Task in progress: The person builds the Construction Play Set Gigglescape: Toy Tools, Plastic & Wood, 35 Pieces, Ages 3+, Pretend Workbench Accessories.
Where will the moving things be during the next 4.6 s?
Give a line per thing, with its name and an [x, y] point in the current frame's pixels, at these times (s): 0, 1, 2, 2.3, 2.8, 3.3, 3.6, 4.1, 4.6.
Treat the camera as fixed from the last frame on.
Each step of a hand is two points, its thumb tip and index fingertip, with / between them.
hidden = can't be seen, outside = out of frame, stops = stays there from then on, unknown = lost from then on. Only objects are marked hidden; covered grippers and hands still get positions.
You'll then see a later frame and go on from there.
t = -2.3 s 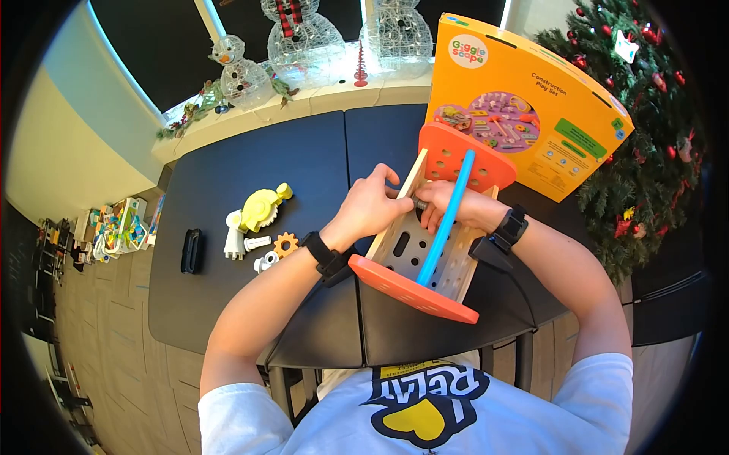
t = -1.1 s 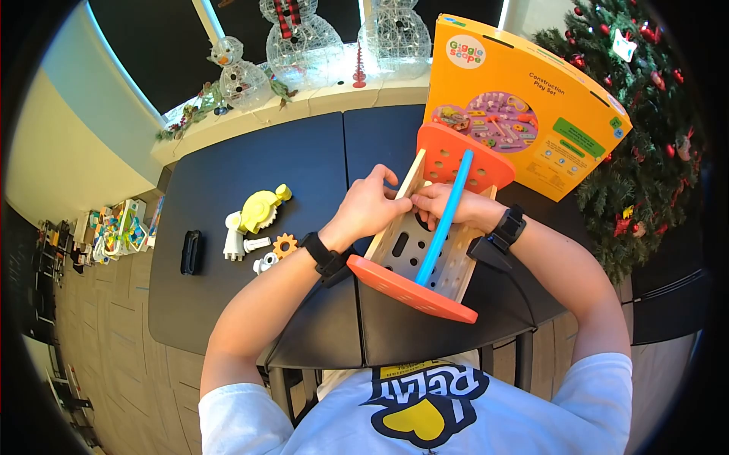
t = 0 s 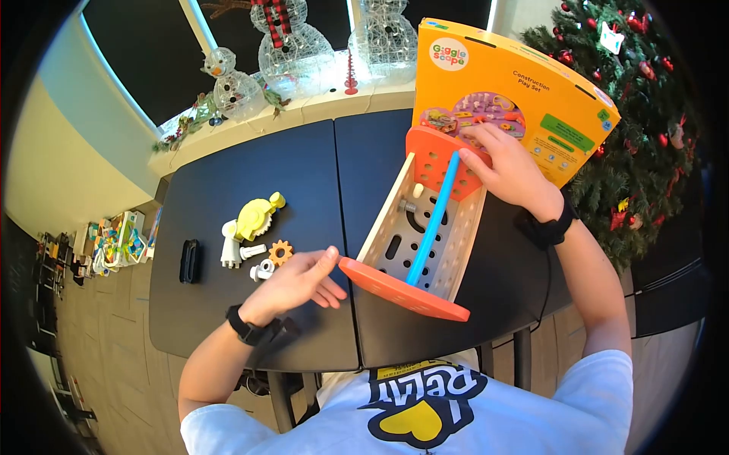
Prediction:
wooden toy toolbox with red ends and blue handle: [424, 230] [402, 235] [385, 179] [384, 180] [389, 196] [383, 194] stops
gray toy screw: hidden hidden [411, 158] [415, 183] [417, 219] stops
orange toy gear: [280, 253] [280, 253] [280, 253] [280, 253] [280, 253] [280, 253] [276, 254] [269, 255] [254, 257]
white toy bolt: [253, 251] [253, 251] [253, 251] [253, 251] [253, 251] [253, 251] [253, 251] [253, 252] [233, 237]
left hand: [336, 245]/[344, 269] [301, 203]/[333, 218] [321, 228]/[298, 161] [320, 241]/[300, 176] [289, 243]/[294, 216] [251, 264]/[246, 256] [247, 257]/[247, 252] [245, 254]/[247, 250] [243, 243]/[235, 237]
right hand: [466, 150]/[467, 142] [479, 158]/[452, 188] [465, 203]/[462, 142] [462, 220]/[465, 156] [458, 224]/[470, 171] [329, 298]/[316, 272] [286, 281]/[271, 251] [280, 256]/[278, 240] [265, 263]/[262, 251]

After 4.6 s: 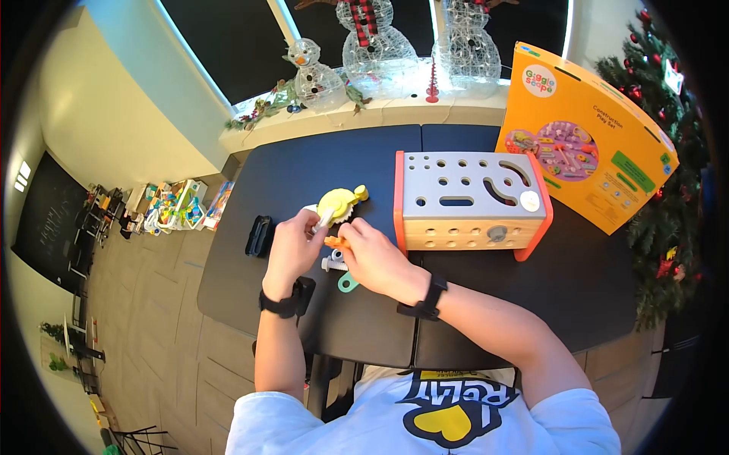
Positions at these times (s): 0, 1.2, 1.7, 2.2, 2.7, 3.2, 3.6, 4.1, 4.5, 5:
orange toy gear: [336, 242] [422, 249] [456, 257] [462, 244] [465, 241] [469, 238] [470, 236] [469, 236] [459, 234] [459, 234]
white toy bolt: [325, 220] [432, 253] [460, 259] [465, 247] [468, 245] [469, 242] [469, 240] [467, 240] [460, 241] [460, 241]
left hand: [325, 227]/[318, 221] [408, 268]/[396, 232] [445, 220]/[447, 207] [459, 258]/[483, 204] [458, 261]/[485, 201] [458, 248]/[484, 198] [457, 244]/[484, 199] [455, 250]/[482, 199] [396, 192]/[393, 167] [318, 227]/[304, 203]
right hand: [345, 250]/[345, 238] [415, 269]/[413, 234] [454, 266]/[449, 247] [457, 251]/[452, 235] [462, 251]/[449, 234] [466, 244]/[452, 228] [468, 244]/[457, 222] [468, 247]/[461, 224] [495, 250]/[492, 226] [500, 233]/[502, 181]

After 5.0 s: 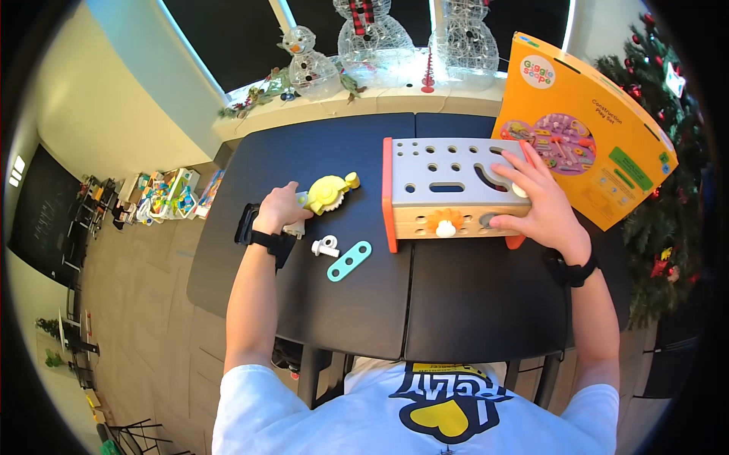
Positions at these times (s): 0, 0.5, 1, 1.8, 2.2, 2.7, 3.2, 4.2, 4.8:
wooden toy toolbox with red ends and blue handle: [458, 191] [456, 189] [455, 188] [456, 190] [459, 193] [454, 210] [452, 210] [459, 213] [457, 189]
orange toy gear: [445, 222] [445, 222] [445, 222] [445, 222] [445, 222] [445, 222] [445, 222] [445, 222] [443, 193]
white toy bolt: [445, 229] [445, 229] [445, 229] [445, 229] [445, 229] [445, 229] [445, 229] hidden [454, 168]
white toy bolt: [325, 249] [325, 249] [325, 249] [325, 249] [325, 249] [319, 252] [348, 217] [369, 211] [379, 181]
yellow toy circular saw with white base: [325, 196] [332, 141] [396, 118] [405, 129] [422, 160] [422, 160] [422, 160] [422, 160] [385, 91]
left hand: [308, 215]/[294, 190] [318, 149]/[310, 126] [399, 130]/[393, 92] [406, 134]/[394, 113] [361, 186]/[357, 157] [319, 254]/[319, 244] [373, 214]/[368, 204] [387, 212]/[384, 195] [382, 182]/[379, 175]
right hand: [494, 224]/[497, 171] [492, 216]/[492, 168] [494, 213]/[491, 167] [495, 212]/[492, 167] [507, 210]/[498, 167] [520, 213]/[505, 171] [518, 219]/[507, 176] [475, 245]/[444, 234] [473, 204]/[422, 149]

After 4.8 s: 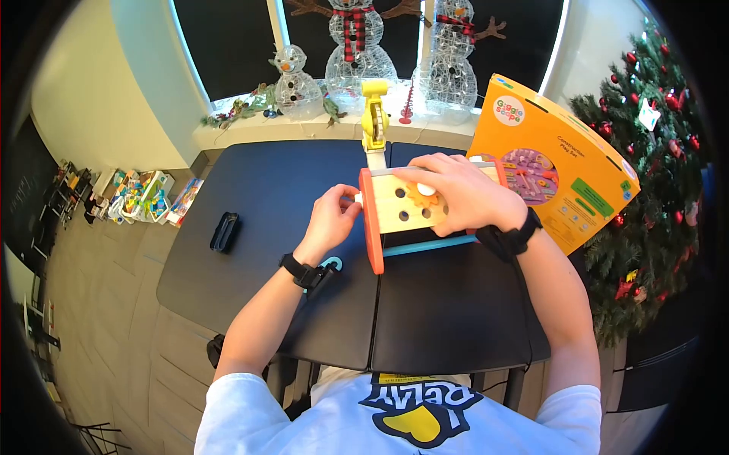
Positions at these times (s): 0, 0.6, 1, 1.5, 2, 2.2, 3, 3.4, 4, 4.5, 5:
wooden toy toolbox with red ends and blue handle: [427, 209] [426, 226] [426, 236] [429, 238] [437, 234] stops
orange toy gear: [417, 216] [413, 193] stops
white toy bolt: [359, 198] [360, 218] [367, 234] [369, 234] [369, 234] [369, 234] [369, 234] [369, 234] [381, 234] stops
white toy nut: hidden hidden hidden [302, 256] [337, 220] [371, 217] [401, 219] [404, 246] [389, 236] stops
yellow toy circular saw with white base: [375, 119] [378, 148] [381, 164] stops
left hand: [358, 202]/[355, 195] [359, 221]/[356, 215] [364, 237]/[362, 231] [305, 251]/[307, 240] [339, 226]/[341, 214] [367, 230]/[366, 196] [386, 228]/[389, 213] [348, 210]/[347, 206] [358, 230]/[358, 232] [366, 232]/[361, 232] [366, 234]/[365, 232]
right hand: [441, 224]/[399, 173] [425, 226]/[392, 179] [423, 232]/[402, 192] [412, 228]/[404, 205] [395, 248]/[388, 218] [385, 257]/[387, 218] [404, 237]/[403, 206] [406, 254]/[399, 239] [389, 241]/[384, 226] [394, 239]/[387, 229] [392, 238]/[390, 234]

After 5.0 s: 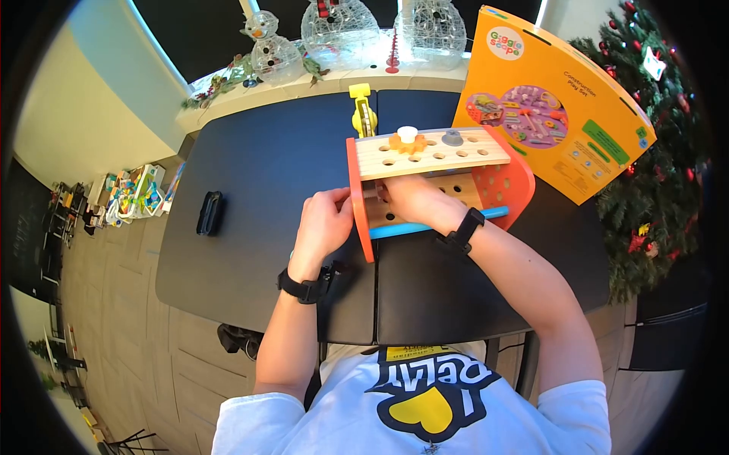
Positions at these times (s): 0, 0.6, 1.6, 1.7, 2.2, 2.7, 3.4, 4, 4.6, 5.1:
white toy bolt: [368, 192] [370, 192] [368, 193] [369, 192] [368, 191] [367, 190] [367, 191] [353, 192] [352, 192] hidden

